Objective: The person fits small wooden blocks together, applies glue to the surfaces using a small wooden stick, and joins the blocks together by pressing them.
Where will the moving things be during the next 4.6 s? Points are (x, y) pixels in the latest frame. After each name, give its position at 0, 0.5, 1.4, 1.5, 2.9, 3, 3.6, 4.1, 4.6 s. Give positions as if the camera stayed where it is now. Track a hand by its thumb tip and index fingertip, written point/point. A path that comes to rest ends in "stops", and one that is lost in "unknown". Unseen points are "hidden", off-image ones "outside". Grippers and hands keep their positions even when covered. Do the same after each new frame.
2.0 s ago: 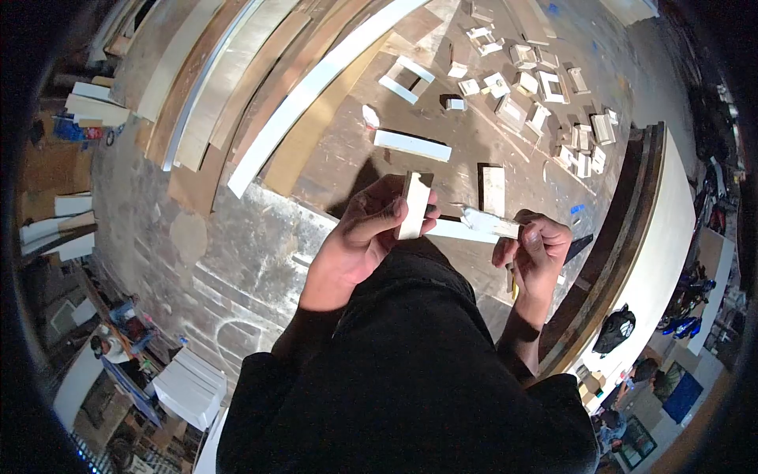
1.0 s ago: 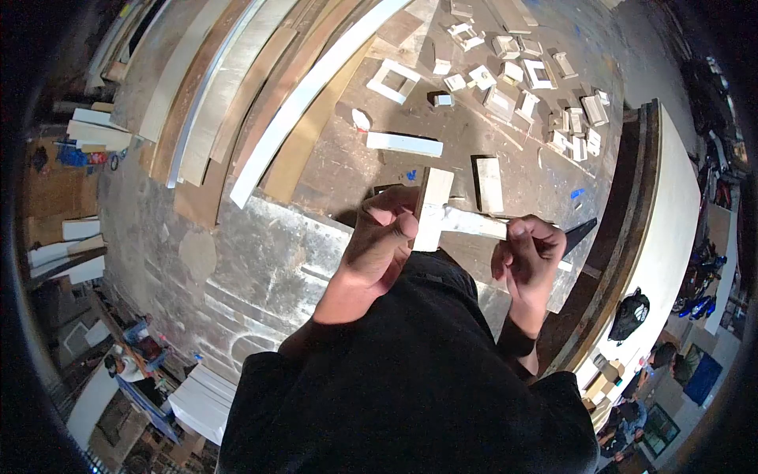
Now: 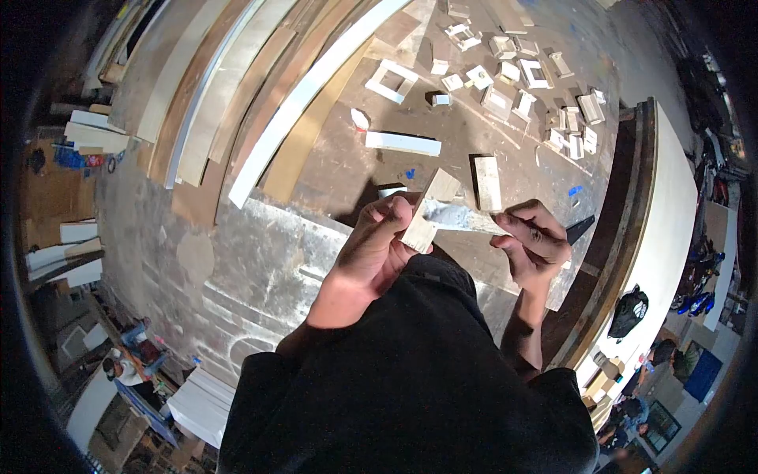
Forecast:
small plain plywood block: (431, 211) (434, 206) (440, 197) (443, 199) (442, 200) (447, 202) (452, 197) stops
flat glue-coated wooden spreader: (463, 218) (476, 223) (477, 198) (471, 198) (487, 202) (480, 198) (490, 211) (479, 207) (479, 204)
left hand: (394, 202)/(420, 197) (409, 210)/(429, 203) (410, 194)/(429, 182) (412, 195)/(432, 185) (416, 195)/(433, 193) (421, 197)/(436, 194) (425, 186)/(445, 189) stops
right hand: (493, 240)/(503, 215) (496, 240)/(503, 216) (502, 223)/(503, 201) (499, 219)/(502, 198) (506, 226)/(511, 209) (506, 226)/(512, 209) (512, 233)/(517, 217) (502, 239)/(509, 222) (503, 234)/(506, 216)

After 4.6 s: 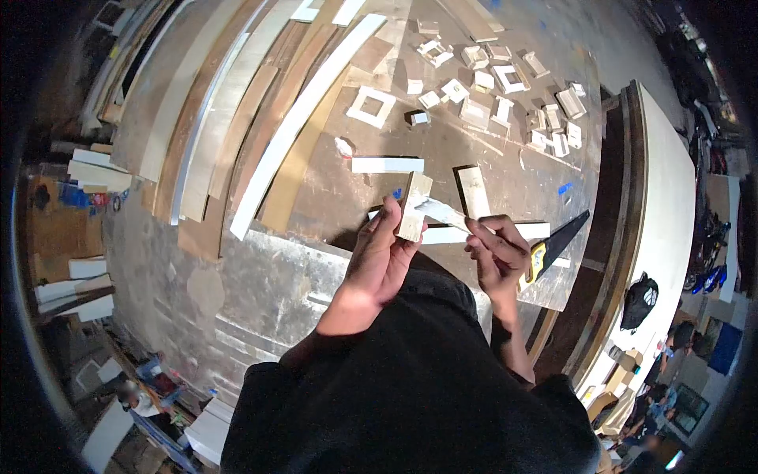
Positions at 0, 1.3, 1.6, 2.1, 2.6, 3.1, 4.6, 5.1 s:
small plain plywood block: (415, 207) (418, 202) (420, 206) (408, 205) (382, 199) (302, 204) (274, 227) (268, 235)
flat glue-coated wooden spreader: (443, 213) (438, 215) (440, 199) (440, 206) (422, 195) (367, 155) (346, 142) (349, 148)
left hand: (384, 200)/(408, 200) (386, 199)/(412, 197) (388, 200)/(415, 198) (378, 199)/(404, 196) (354, 194)/(378, 195) (279, 206)/(302, 202) (249, 237)/(272, 222) (255, 243)/(268, 230)
right hand: (470, 239)/(469, 221) (472, 234)/(471, 219) (471, 223)/(474, 207) (464, 226)/(464, 212) (443, 212)/(439, 198) (384, 160)/(381, 153) (344, 140)/(346, 136) (345, 145)/(357, 136)

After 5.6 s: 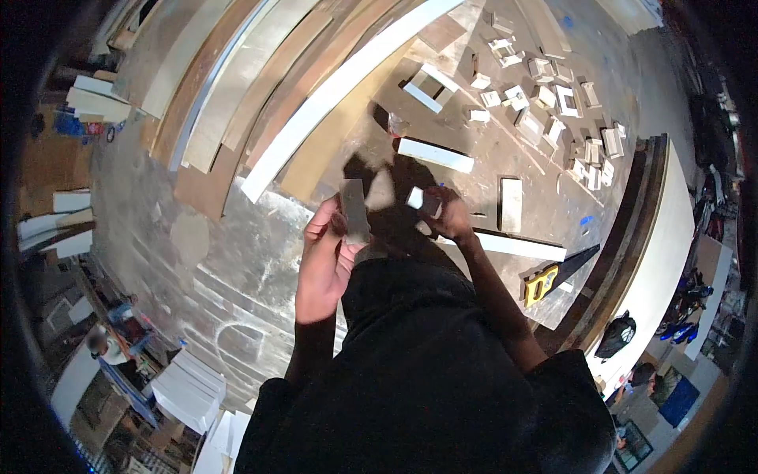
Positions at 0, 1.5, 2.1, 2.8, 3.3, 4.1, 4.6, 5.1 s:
small plain plywood block: (354, 211) (512, 306) (535, 280) (557, 278) (563, 289) stops
white-faced wooden block: (424, 201) (543, 329) (561, 301) (579, 302) (575, 311) (580, 322) stops
left hand: (334, 213)/(347, 195) (514, 315)/(517, 272) (520, 268)/(542, 251) (547, 312)/(551, 249) (544, 332)/(552, 269) (541, 343)/(553, 276) (542, 332)/(550, 267) (547, 331)/(553, 269)
right hand: (425, 217)/(428, 193) (533, 351)/(554, 317) (551, 327)/(571, 291) (568, 326)/(590, 293) (562, 335)/(588, 298) (569, 344)/(593, 308) stops

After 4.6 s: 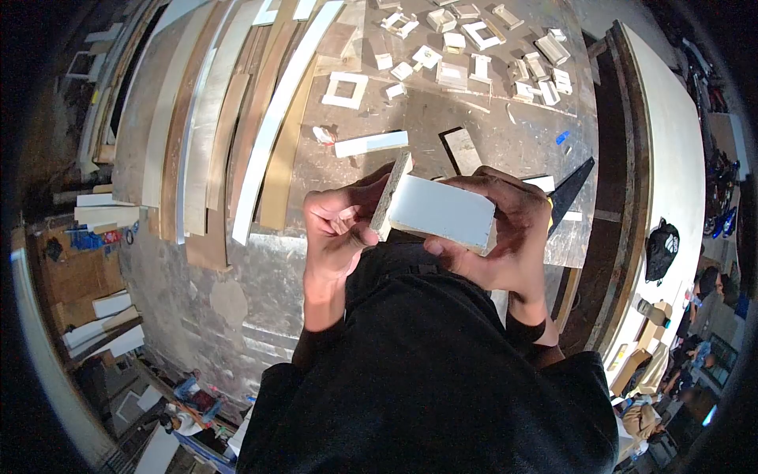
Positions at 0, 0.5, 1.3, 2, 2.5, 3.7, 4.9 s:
small plain plywood block: (391, 196) (394, 197) (395, 184) (392, 164) (388, 143) (380, 162) (381, 160)
white-faced wooden block: (442, 212) (446, 213) (446, 198) (438, 179) (421, 163) (431, 177) (428, 184)
left hand: (375, 244)/(378, 177) (380, 241)/(382, 177) (380, 233)/(385, 173) (424, 211)/(390, 162) (423, 188)/(369, 150) (377, 180)/(369, 169) (324, 207)/(354, 142)
right hand: (435, 246)/(444, 192) (439, 245)/(448, 192) (438, 231)/(447, 181) (428, 202)/(439, 163) (445, 154)/(421, 175) (429, 180)/(429, 173) (414, 211)/(435, 164)

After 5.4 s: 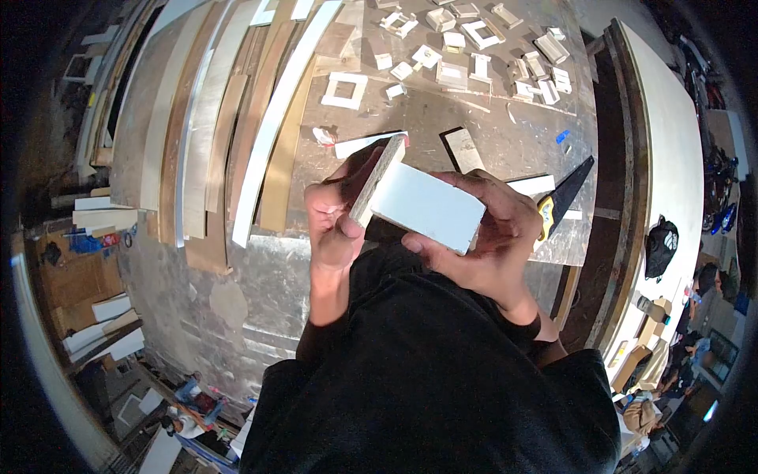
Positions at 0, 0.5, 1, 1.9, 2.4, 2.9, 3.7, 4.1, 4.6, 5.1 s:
small plain plywood block: (377, 181) (380, 154) (376, 147) (294, 133) (253, 138) (262, 135) (289, 123) (282, 127) (277, 140) (278, 146)
white-faced wooden block: (428, 206) (421, 185) (410, 179) (326, 146) (267, 159) (272, 155) (302, 157) (292, 165) (286, 180) (284, 190)
thin wooden sliver: hidden hidden hidden hidden (405, 169) (435, 179) (316, 127) (328, 129) (327, 144) (321, 154)
left hand: (350, 228)/(381, 158) (354, 204)/(374, 158) (390, 188)/(369, 136) (311, 150)/(304, 123) (241, 166)/(254, 143) (248, 161)/(264, 141) (275, 158)/(286, 123) (264, 167)/(287, 124) (263, 185)/(279, 132) (257, 193)/(275, 136)
right hand: (412, 238)/(436, 175) (403, 224)/(429, 162) (404, 213)/(428, 155) (378, 153)/(375, 138) (426, 118)/(425, 119) (433, 177)/(434, 169) (311, 130)/(294, 104) (330, 136)/(310, 109) (321, 154)/(309, 131) (318, 158)/(300, 138)

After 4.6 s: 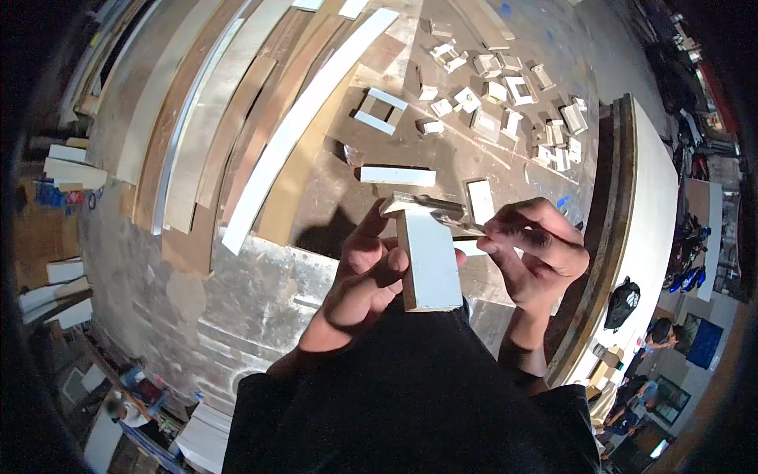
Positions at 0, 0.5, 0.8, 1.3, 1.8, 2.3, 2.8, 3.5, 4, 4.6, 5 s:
small plain plywood block: (420, 206) (430, 219) (424, 223) (429, 235) (428, 223) (441, 242) (447, 257) (453, 263) (460, 265) (454, 270) (457, 263)
white-faced wooden block: (430, 260) (433, 274) (428, 276) (435, 292) (436, 279) (450, 297) (456, 309) (462, 314) (465, 316) (459, 321) (462, 314)
thin wooden sliver: (464, 224) (459, 234) (469, 242) (455, 245) (455, 234) (468, 241) (470, 251) (468, 263) (470, 266) (490, 262) (481, 256)
left hand: (404, 261)/(410, 190) (402, 272)/(411, 196) (401, 277)/(411, 202) (410, 295)/(424, 214) (407, 277)/(422, 210) (426, 299)/(439, 220) (440, 320)/(445, 238) (454, 317)/(443, 242) (454, 319)/(450, 243) (448, 330)/(451, 245) (446, 322)/(449, 235)
right hand: (474, 243)/(486, 225) (473, 248)/(481, 233) (481, 258)/(493, 239) (472, 260)/(482, 245) (471, 250)/(479, 235) (478, 258)/(489, 245) (481, 272)/(493, 261) (479, 284)/(491, 268) (484, 282)/(497, 275) (501, 279)/(513, 270) (495, 271)/(506, 260)

